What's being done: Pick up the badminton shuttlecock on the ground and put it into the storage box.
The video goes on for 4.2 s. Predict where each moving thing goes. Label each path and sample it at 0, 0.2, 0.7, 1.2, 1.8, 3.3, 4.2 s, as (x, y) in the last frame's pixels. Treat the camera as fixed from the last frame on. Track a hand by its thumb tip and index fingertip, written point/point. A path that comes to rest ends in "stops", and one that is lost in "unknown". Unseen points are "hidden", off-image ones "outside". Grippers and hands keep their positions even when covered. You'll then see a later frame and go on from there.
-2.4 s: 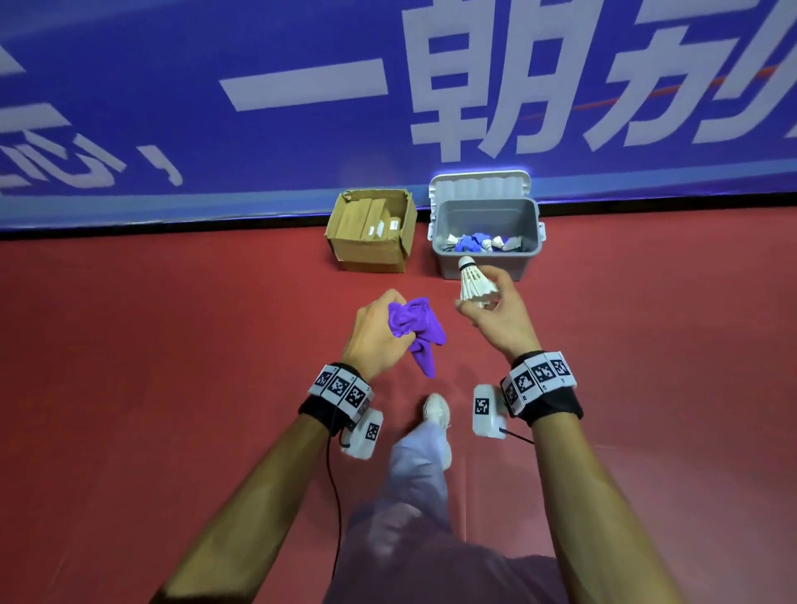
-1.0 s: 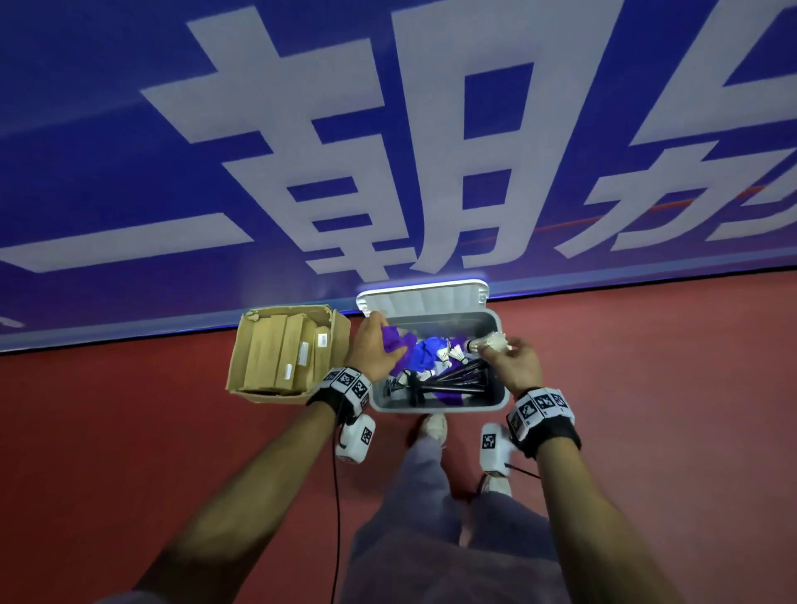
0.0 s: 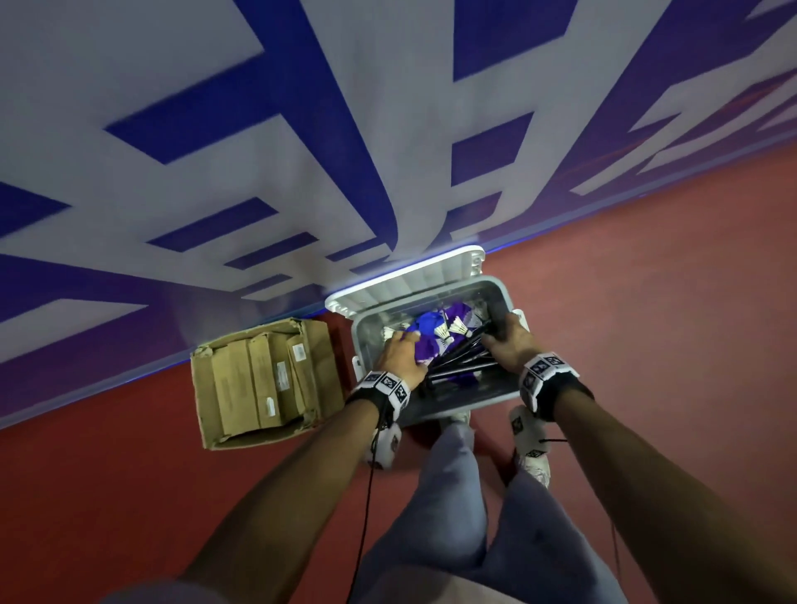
left hand: (423, 365)/(419, 341) (438, 346)/(436, 326) outside outside unknown
right hand: (481, 337)/(499, 319) (476, 331)/(496, 305) outside unknown

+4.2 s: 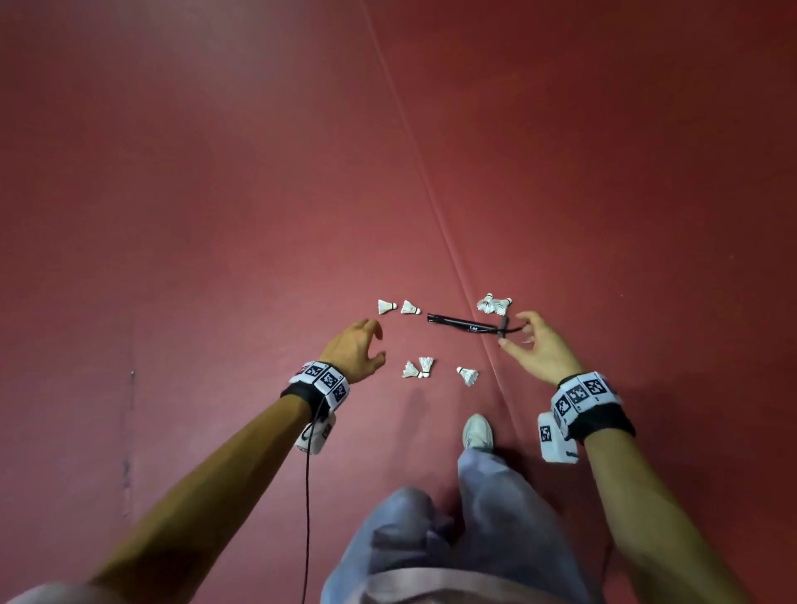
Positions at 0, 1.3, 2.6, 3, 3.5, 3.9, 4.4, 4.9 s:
white shuttlecock: (411, 370) hidden (420, 343) (493, 300) (709, 476) outside hidden hidden
white shuttlecock: (468, 375) (463, 374) (510, 338) (592, 325) outside outside hidden hidden
left hand: (384, 355)/(378, 337) (412, 388)/(408, 385) (425, 354)/(413, 346) (493, 316)/(488, 303) (694, 508)/(690, 475) outside unknown
right hand: (500, 341)/(516, 319) (466, 382)/(461, 381) (499, 341)/(513, 334) (578, 321)/(598, 325) outside unknown

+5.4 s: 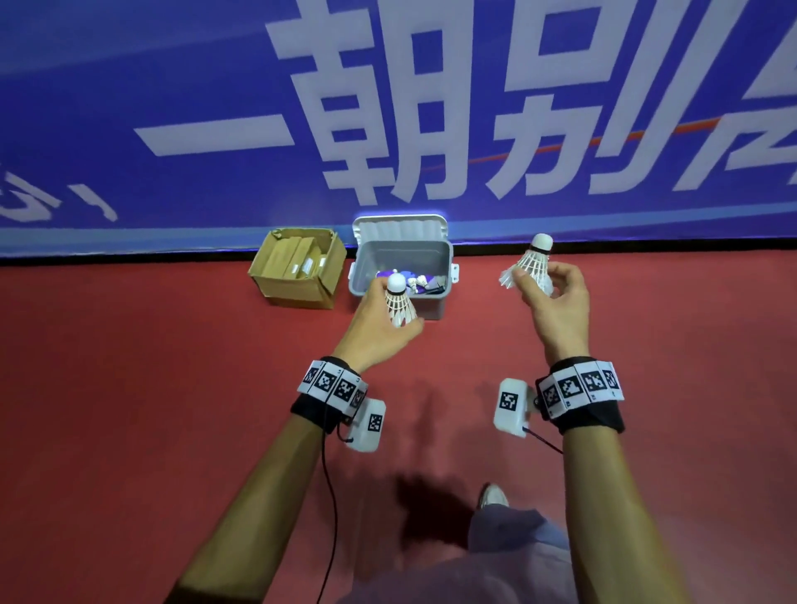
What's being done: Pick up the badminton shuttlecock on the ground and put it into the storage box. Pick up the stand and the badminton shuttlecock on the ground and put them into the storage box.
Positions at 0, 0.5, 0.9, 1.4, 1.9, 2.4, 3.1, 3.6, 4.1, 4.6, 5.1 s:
white shuttlecock: (398, 300) (358, 178) (332, 127) (368, 104) (383, 177) (378, 243) (386, 245) (375, 177) hidden hidden hidden
white shuttlecock: (532, 264) (460, 153) (410, 103) (416, 110) (425, 194) (418, 243) (414, 233) hidden hidden hidden hidden
left hand: (421, 321)/(399, 291) (382, 186)/(367, 195) (338, 129)/(340, 145) (378, 109)/(368, 120) (387, 174)/(379, 182) (377, 238)/(379, 238) (386, 245)/(382, 238) (387, 158)/(386, 159) (400, 109)/(402, 107) (482, 167)/(493, 164) (596, 369)/(622, 373)
right hand: (517, 268)/(538, 267) (450, 152)/(463, 159) (404, 103)/(412, 109) (411, 109)/(417, 119) (421, 196)/(428, 196) (413, 237)/(422, 246) (410, 232)/(417, 233) (400, 155)/(407, 159) (422, 117)/(432, 120) (514, 179)/(531, 187) (609, 455)/(630, 485)

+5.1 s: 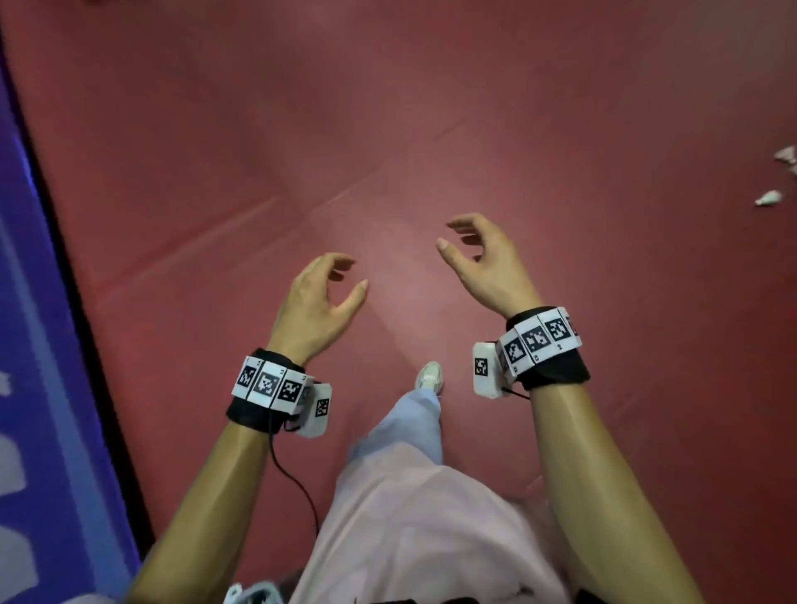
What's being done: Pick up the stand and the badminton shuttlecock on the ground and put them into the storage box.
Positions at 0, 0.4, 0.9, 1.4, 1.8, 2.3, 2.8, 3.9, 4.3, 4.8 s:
white shuttlecock: hidden (789, 158) (789, 158) (789, 158) (789, 158) (789, 158) (789, 158) (789, 158) (790, 160) outside
white shuttlecock: (768, 198) (768, 198) (768, 198) (768, 198) (768, 198) (768, 198) (768, 198) (768, 198) (770, 202) outside
left hand: (368, 283)/(356, 268) (546, 120)/(540, 108) (757, 46)/(750, 41) outside outside outside outside outside (789, 154)/(788, 164) outside
right hand: (440, 241)/(446, 228) (623, 124)/(634, 118) outside outside outside outside outside outside (764, 193)/(763, 199) outside

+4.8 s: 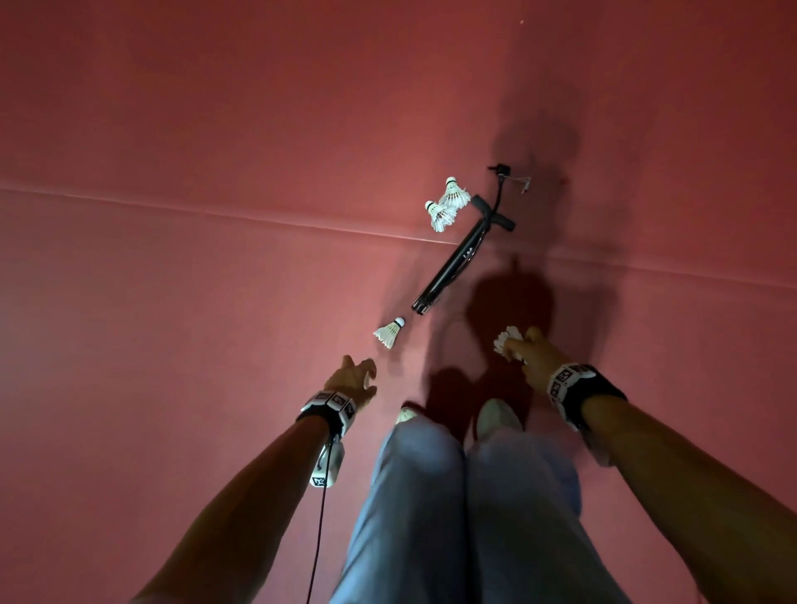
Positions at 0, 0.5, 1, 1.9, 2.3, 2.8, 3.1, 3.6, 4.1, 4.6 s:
white shuttlecock: (367, 379) (448, 361) hidden hidden hidden hidden hidden hidden hidden hidden
white shuttlecock: (508, 342) outside hidden hidden hidden hidden hidden hidden hidden hidden
left hand: (374, 389)/(371, 377) (464, 437)/(468, 369) unknown
right hand: (533, 370)/(510, 360) outside unknown

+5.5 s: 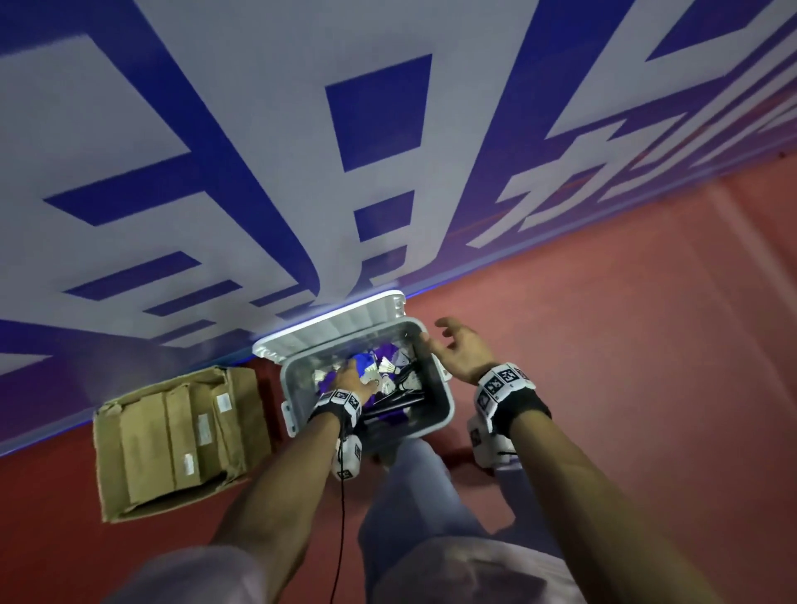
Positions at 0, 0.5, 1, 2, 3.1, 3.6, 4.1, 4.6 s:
left hand: (377, 382)/(363, 363) (270, 355)/(258, 338) outside unknown
right hand: (424, 335)/(435, 327) (343, 310)/(347, 289) outside unknown

